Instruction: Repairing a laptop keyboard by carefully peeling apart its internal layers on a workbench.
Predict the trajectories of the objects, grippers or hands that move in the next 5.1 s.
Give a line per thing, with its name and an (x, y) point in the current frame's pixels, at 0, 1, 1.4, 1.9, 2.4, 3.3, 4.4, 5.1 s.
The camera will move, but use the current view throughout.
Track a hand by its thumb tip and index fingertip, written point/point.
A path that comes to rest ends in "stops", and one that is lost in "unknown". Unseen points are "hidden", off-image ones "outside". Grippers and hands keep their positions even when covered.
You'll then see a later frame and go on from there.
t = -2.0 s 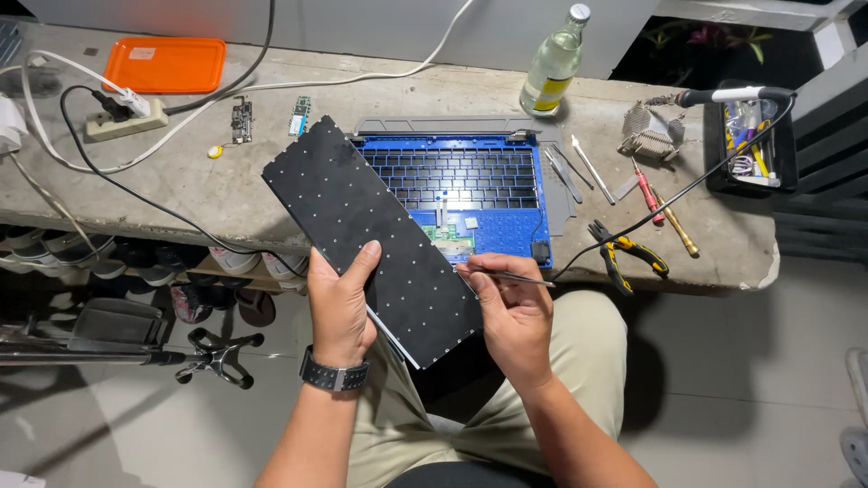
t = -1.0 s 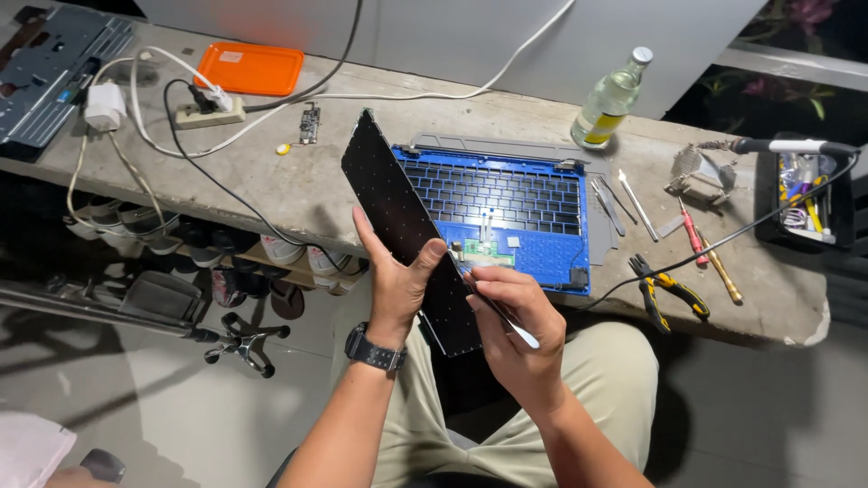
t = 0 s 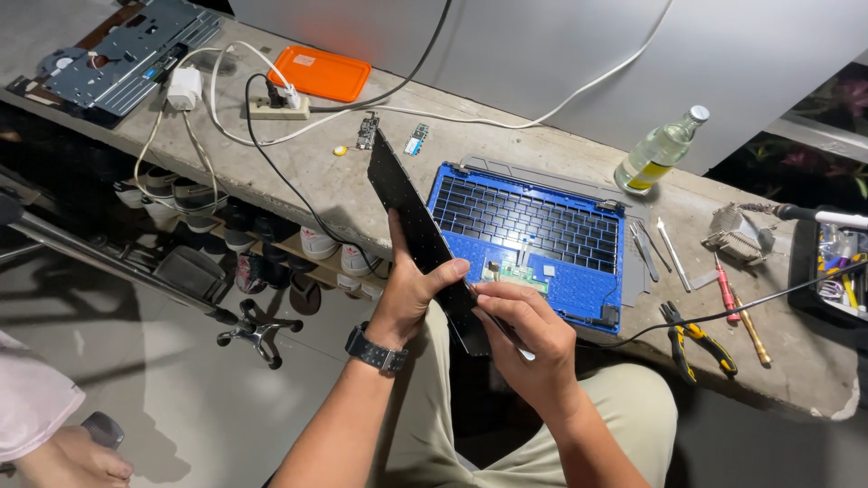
black laptop keyboard with backing sheet: (425, 241) (425, 242) (417, 241) (353, 267) (352, 287) (354, 300) (359, 356) (355, 350)
flat metal pry tool: (503, 329) (508, 331) (506, 325) (424, 317) (426, 311) (430, 302) (418, 326) (414, 324)
left hand: (462, 262)/(396, 205) (460, 261)/(403, 201) (459, 265)/(385, 210) (396, 294)/(306, 238) (389, 306)/(312, 256) (409, 301)/(312, 276) (395, 371)/(282, 316) (411, 355)/(392, 328)
right hand: (480, 313)/(479, 305) (480, 312)/(480, 313) (477, 310)/(477, 312) (398, 307)/(397, 307) (392, 326)/(391, 321) (414, 313)/(415, 313) (407, 341)/(405, 333) (405, 343)/(404, 332)

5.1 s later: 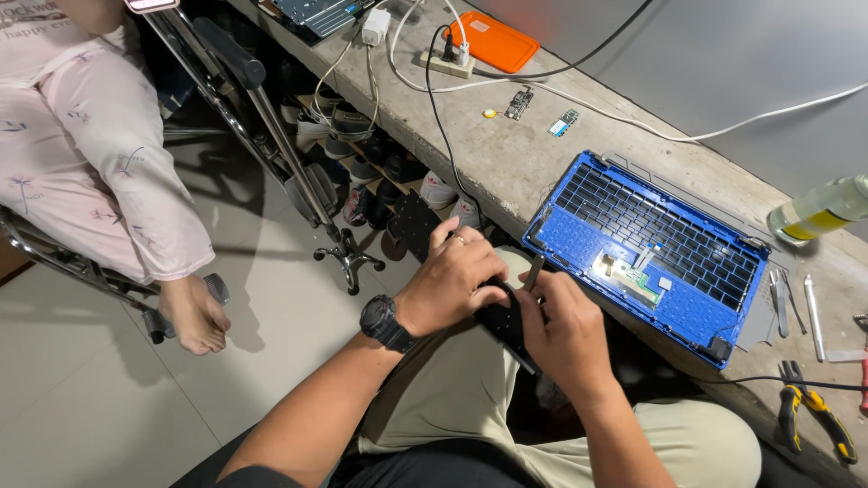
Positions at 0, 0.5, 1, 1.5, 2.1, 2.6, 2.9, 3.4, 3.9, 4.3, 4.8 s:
black laptop keyboard with backing sheet: (468, 282) (510, 257) (512, 250) (511, 251) (505, 255) (508, 257) (509, 253) (514, 258) (511, 247) (515, 252) (516, 256)
flat metal pry tool: (533, 275) (579, 249) (585, 241) (586, 237) (579, 242) (588, 242) (594, 242) (691, 252) (806, 287) (805, 296) (804, 311)
left hand: (513, 305)/(501, 277) (544, 271)/(540, 244) (549, 268)/(555, 259) (543, 267)/(556, 267) (553, 269)/(548, 263) (549, 266)/(547, 267) (534, 264)/(547, 272) (536, 267)/(554, 274) (538, 278)/(550, 272) (534, 279)/(555, 275) (539, 268)/(551, 273)
right hand: (518, 289)/(522, 278) (563, 260)/(560, 251) (570, 253)/(563, 248) (572, 253)/(568, 247) (574, 256)/(568, 253) (571, 256)/(570, 251) (576, 258)/(572, 254) (670, 274)/(662, 266) (800, 322)/(797, 326) (748, 276)/(748, 274) (565, 290)/(562, 275)

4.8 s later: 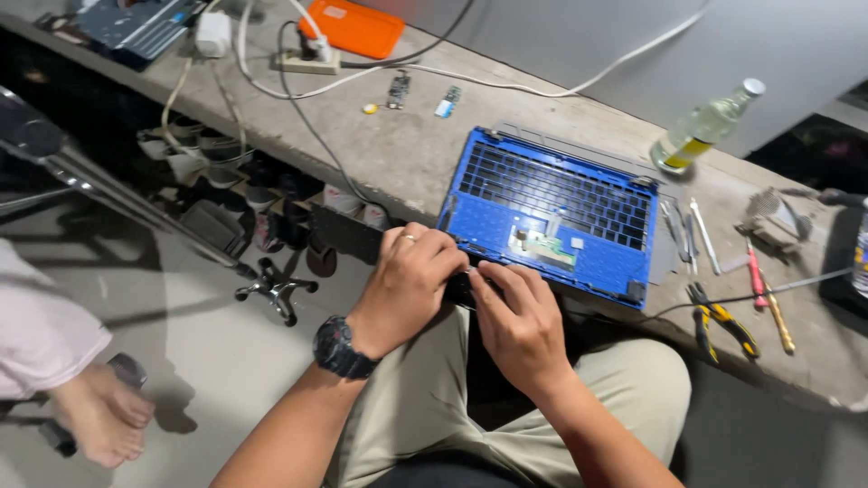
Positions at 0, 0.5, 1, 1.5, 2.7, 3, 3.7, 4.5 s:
black laptop keyboard with backing sheet: (420, 264) (418, 261) (420, 253) (413, 235) (442, 211) (449, 211) (488, 212) (495, 242)
left hand: (449, 268)/(461, 270) (449, 269)/(460, 276) (407, 267)/(362, 236) (471, 253)/(379, 213) (492, 260)/(417, 190) (499, 271)/(412, 191) (508, 261)/(435, 183) (486, 320)/(458, 207)
right hand: (477, 287)/(469, 273) (477, 283)/(478, 281) (487, 276)/(487, 284) (483, 276)/(479, 286) (495, 292)/(491, 280) (500, 296)/(509, 242) (503, 277)/(502, 247) (503, 262)/(508, 238)

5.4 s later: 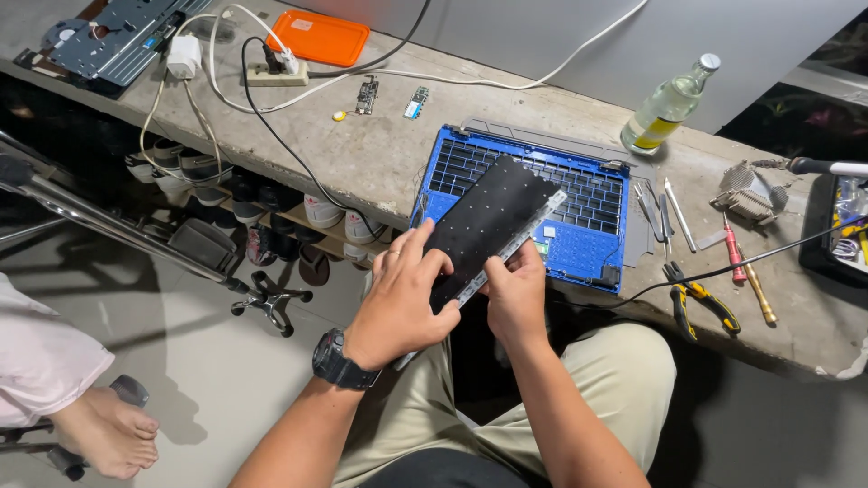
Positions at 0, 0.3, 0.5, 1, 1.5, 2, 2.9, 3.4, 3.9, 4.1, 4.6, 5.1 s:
black laptop keyboard with backing sheet: (468, 251) (455, 250) (454, 248) (457, 253) (466, 249) (457, 253) (469, 258) (476, 249) (486, 232) (494, 235) (508, 234) (485, 224)
left hand: (454, 309)/(447, 277) (435, 293)/(431, 280) (428, 280)/(445, 268) (429, 276)/(442, 271) (433, 272)/(444, 260) (462, 276)/(468, 245) (452, 246)/(450, 264) (395, 232)/(412, 259) (462, 272)/(454, 243) (445, 259)/(434, 285) (440, 260)/(430, 291) (444, 268)/(447, 281)
right hand: (487, 262)/(495, 241) (466, 270)/(474, 254) (459, 269)/(470, 252) (458, 274)/(458, 265) (466, 262)/(466, 252) (503, 255)/(489, 258) (530, 242)/(523, 256) (498, 257)/(491, 251) (488, 241)/(483, 236) (501, 229)/(496, 208) (527, 221)/(525, 206) (499, 262)/(499, 231)

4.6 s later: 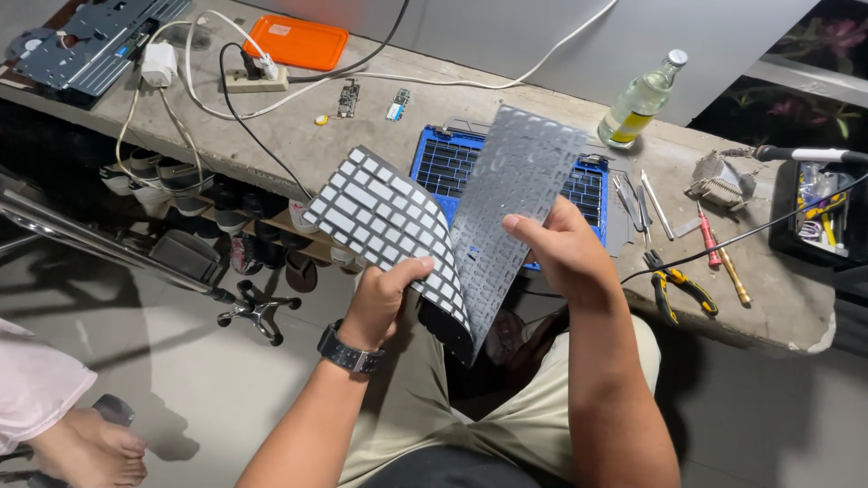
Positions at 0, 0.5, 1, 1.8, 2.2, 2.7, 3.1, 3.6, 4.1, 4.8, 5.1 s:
black laptop keyboard with backing sheet: (495, 228) (472, 219) (477, 218) (450, 241) (436, 262) (429, 257) (433, 257) (418, 249) stops
left hand: (429, 256)/(421, 287) (433, 264)/(436, 277) (445, 280)/(443, 289) (406, 287)/(283, 219) (433, 309)/(417, 269) (468, 274)/(450, 286) (448, 282)/(440, 282) (422, 285)/(421, 275) (423, 271)/(416, 298) (441, 295)/(438, 291) (444, 305)/(439, 290)
right hand: (513, 214)/(509, 200) (487, 256)/(486, 225) (482, 263)/(484, 240) (494, 255)/(483, 233) (495, 278)/(474, 253) (489, 259)/(486, 226) (507, 281)/(489, 266) (497, 290)/(487, 293) (478, 291)/(465, 288) (488, 295)/(468, 295) (483, 308)/(471, 301)

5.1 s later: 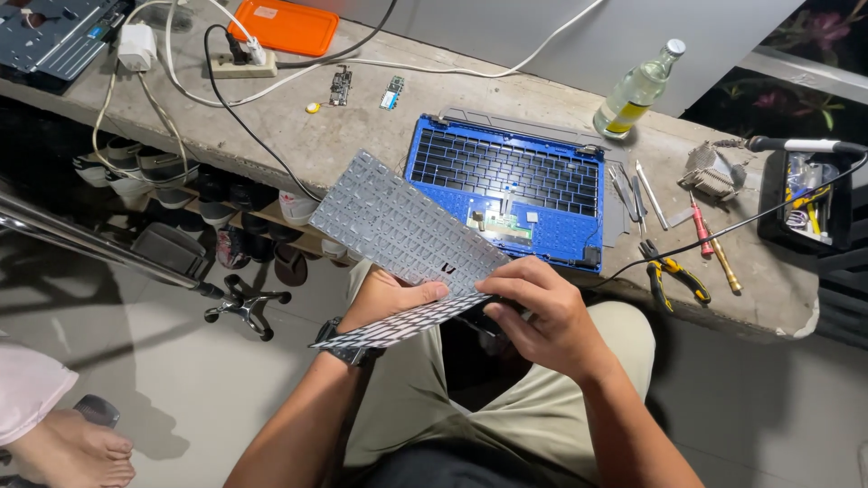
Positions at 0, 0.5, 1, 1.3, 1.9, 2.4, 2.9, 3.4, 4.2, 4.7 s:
black laptop keyboard with backing sheet: (420, 247) (415, 264) (414, 328) (413, 361) (417, 345) (417, 338) (416, 329) (433, 323) (515, 245) (508, 201)
small black keycap: hidden hidden hidden hidden hidden hidden hidden (559, 203) (582, 188) (575, 149)
left hand: (446, 297)/(439, 283) (441, 300)/(433, 262) (440, 326)/(443, 301) (430, 318)/(429, 301) (432, 318)/(422, 302) (434, 305)/(422, 297) (431, 303)/(423, 295) (449, 291)/(443, 276) (562, 204)/(555, 196) (554, 163)/(543, 155)
right hand: (490, 300)/(478, 293) (507, 287)/(498, 275) (503, 303)/(501, 305) (503, 306)/(493, 307) (552, 227)/(546, 216) (533, 222)/(532, 218) (533, 215)/(537, 211) (573, 195)/(561, 194) (605, 211)/(598, 188) (593, 163)/(582, 149)

